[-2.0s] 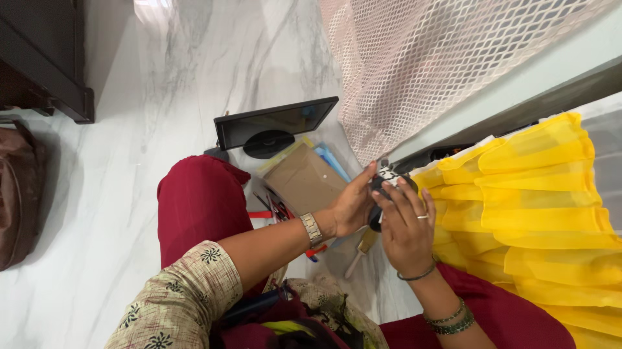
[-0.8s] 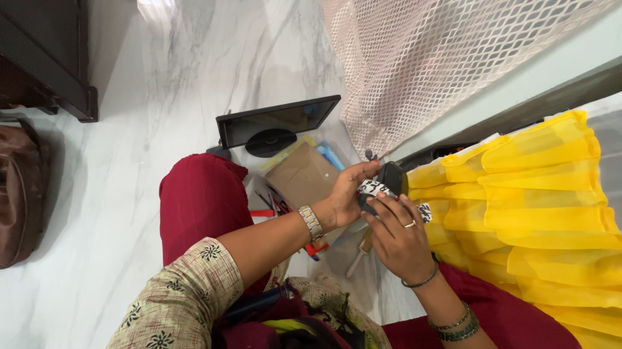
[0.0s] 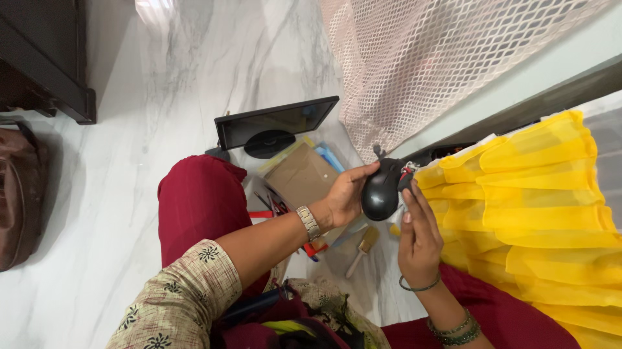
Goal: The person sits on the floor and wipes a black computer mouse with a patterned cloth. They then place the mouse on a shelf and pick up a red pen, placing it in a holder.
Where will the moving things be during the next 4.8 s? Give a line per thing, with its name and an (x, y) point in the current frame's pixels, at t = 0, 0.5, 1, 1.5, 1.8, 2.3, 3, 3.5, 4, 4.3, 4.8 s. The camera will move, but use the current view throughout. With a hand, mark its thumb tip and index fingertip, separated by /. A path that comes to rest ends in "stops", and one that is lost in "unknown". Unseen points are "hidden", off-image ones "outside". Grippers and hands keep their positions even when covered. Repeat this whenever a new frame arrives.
black computer mouse: (383, 191) (381, 196) (366, 176) (370, 194) (378, 197) (376, 198) (387, 182) (383, 190) (380, 190) (372, 193) (378, 177)
patterned cloth: (406, 177) (408, 177) (376, 189) (389, 178) (402, 171) (397, 180) (370, 195) (410, 180) (413, 173) (395, 170) (371, 194)
left hand: (375, 164)/(392, 169) (376, 163)/(396, 174) (359, 148)/(375, 157) (373, 160)/(388, 177) (384, 169)/(400, 181) (378, 170)/(398, 182) (378, 163)/(404, 173) (377, 163)/(397, 171) (379, 162)/(395, 171) (379, 164)/(391, 173) (376, 152)/(402, 166)
right hand: (408, 213)/(406, 191) (414, 203)/(415, 180) (370, 226)/(368, 205) (389, 215)/(383, 193) (400, 207)/(402, 181) (398, 208)/(397, 180) (376, 229)/(363, 211) (416, 212)/(407, 189) (394, 209)/(411, 182) (379, 210)/(383, 182) (375, 230)/(361, 208)

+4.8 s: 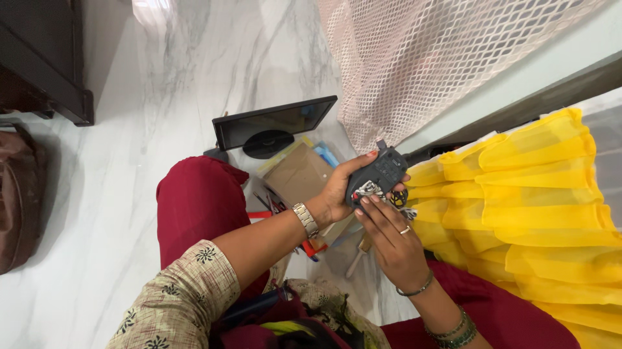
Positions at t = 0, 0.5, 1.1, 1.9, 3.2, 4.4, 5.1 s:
black computer mouse: (376, 176) (375, 181) (377, 185) (381, 181) (372, 183) (380, 207) (384, 200)
patterned cloth: (369, 193) (403, 181) (418, 176) (372, 194) (388, 185) (402, 190) (372, 191)
left hand: (374, 151)/(400, 164) (373, 153)/(391, 158) (376, 158)/(400, 165) (373, 157)/(406, 172) (369, 157)/(391, 168) (384, 175)/(398, 195) (367, 164)/(388, 188)
right hand: (374, 230)/(359, 208) (406, 217)/(394, 195) (417, 214)/(408, 192) (371, 229)/(360, 207) (385, 222)/(377, 196) (416, 212)/(405, 186) (377, 224)/(364, 202)

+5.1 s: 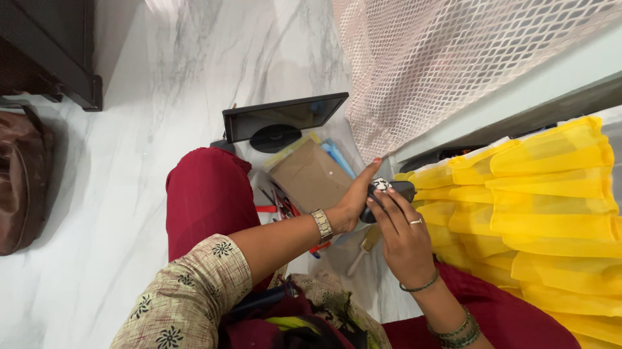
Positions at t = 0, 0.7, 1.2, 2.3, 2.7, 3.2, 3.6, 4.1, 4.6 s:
black computer mouse: (391, 198) (387, 206) (384, 203) (387, 192) (384, 185) (380, 183) (383, 190) (386, 214) (384, 206)
patterned cloth: (381, 188) (412, 193) (413, 200) (401, 216) (397, 212) (405, 178) (375, 209) (406, 207) (383, 197)
left hand: (375, 161)/(395, 186) (400, 180)/(404, 200) (389, 169)/(401, 198) (389, 166)/(404, 180) (382, 155)/(403, 171) (378, 158)/(396, 165) (378, 167)/(402, 179) (393, 188)/(406, 207) (385, 184)/(393, 196)
right hand: (385, 222)/(372, 199) (425, 212)/(413, 187) (420, 204)/(414, 182) (411, 212)/(409, 191) (407, 210)/(412, 187) (412, 209)/(404, 184) (383, 238)/(368, 221) (418, 225)/(408, 210) (385, 227)/(372, 211)

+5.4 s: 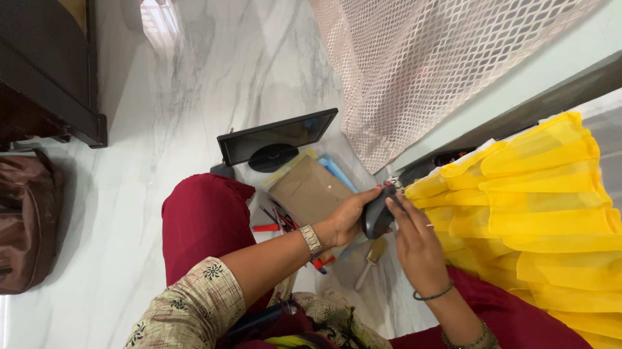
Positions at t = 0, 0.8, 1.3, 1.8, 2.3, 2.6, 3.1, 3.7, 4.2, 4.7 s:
black computer mouse: (378, 213) (369, 201) (376, 206) (374, 202) (380, 212) (378, 214) (364, 196) (381, 209) (380, 224) (375, 201)
patterned cloth: (394, 189) (385, 197) (371, 194) (368, 198) (401, 183) (404, 192) (389, 193) (376, 206) (396, 195) (386, 206)
left hand: (377, 187)/(392, 199) (367, 177)/(382, 185) (363, 176)/(382, 197) (360, 172)/(381, 188) (379, 193)/(392, 190) (385, 204)/(385, 186) (376, 180)/(376, 175) (370, 176)/(393, 190) (376, 184)/(393, 192) (357, 165)/(380, 174)
right hand: (401, 228)/(390, 200) (399, 228)/(383, 210) (379, 235)/(362, 209) (379, 237)/(362, 213) (416, 214)/(405, 188) (411, 210)/(407, 190) (402, 226)/(389, 201) (372, 236)/(358, 219) (408, 208)/(400, 192) (391, 227)/(383, 202)

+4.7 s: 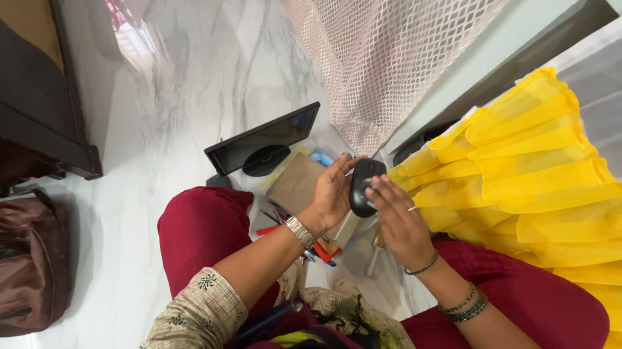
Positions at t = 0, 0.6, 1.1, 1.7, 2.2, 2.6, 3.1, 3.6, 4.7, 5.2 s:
black computer mouse: (366, 187) (373, 214) (374, 189) (367, 186) (366, 191) (371, 212) (369, 204) (372, 204) (365, 195) (375, 215)
patterned cloth: (374, 191) (379, 185) (403, 184) (363, 195) (357, 197) (385, 206) (367, 198) (366, 194) (359, 191) (369, 194)
left hand: (342, 154)/(367, 159) (362, 171)/(387, 179) (345, 152)/(375, 158) (342, 153)/(367, 158) (347, 161)/(369, 168) (372, 184)/(379, 175) (362, 177)/(373, 172) (361, 174)/(375, 176) (339, 160)/(369, 168) (355, 171)/(386, 178)
right hand: (383, 211)/(370, 188) (388, 198)/(378, 181) (404, 186)/(402, 171) (370, 220)/(356, 206) (364, 209)/(355, 188) (385, 189)/(382, 176) (376, 209)/(370, 189) (382, 208)/(379, 187) (355, 212)/(358, 181) (373, 201)/(374, 176)

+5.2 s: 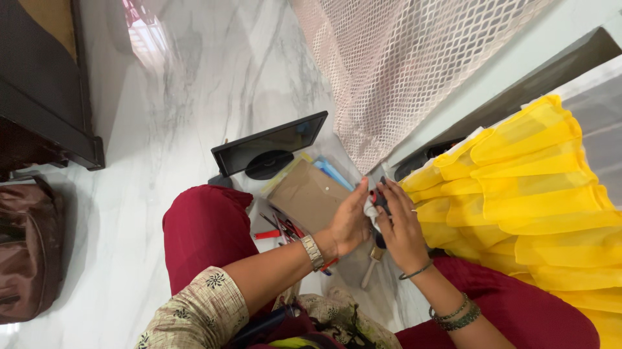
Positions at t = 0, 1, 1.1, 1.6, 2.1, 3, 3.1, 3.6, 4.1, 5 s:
black computer mouse: (380, 223) (376, 206) (380, 219) (386, 239) (361, 191) (379, 236) (376, 228) (365, 189) (380, 227) (384, 227)
patterned cloth: (376, 203) (369, 203) (375, 202) (383, 200) (359, 202) (378, 203) (371, 204) (364, 208) (379, 201) (381, 200)
left hand: (364, 179)/(393, 188) (349, 170)/(382, 176) (363, 178)/(388, 189) (373, 191)/(398, 197) (332, 163)/(359, 170) (366, 193)/(385, 200) (360, 176)/(384, 192) (334, 160)/(365, 168) (365, 186)/(388, 197) (353, 173)/(383, 178)
right hand: (379, 209)/(382, 185) (373, 212)/(379, 185) (380, 209)/(385, 183) (385, 206)/(386, 189) (359, 223)/(356, 194) (384, 209)/(387, 185) (378, 211)/(381, 189) (375, 217)/(376, 187) (383, 209)/(389, 186) (384, 211)/(390, 187)

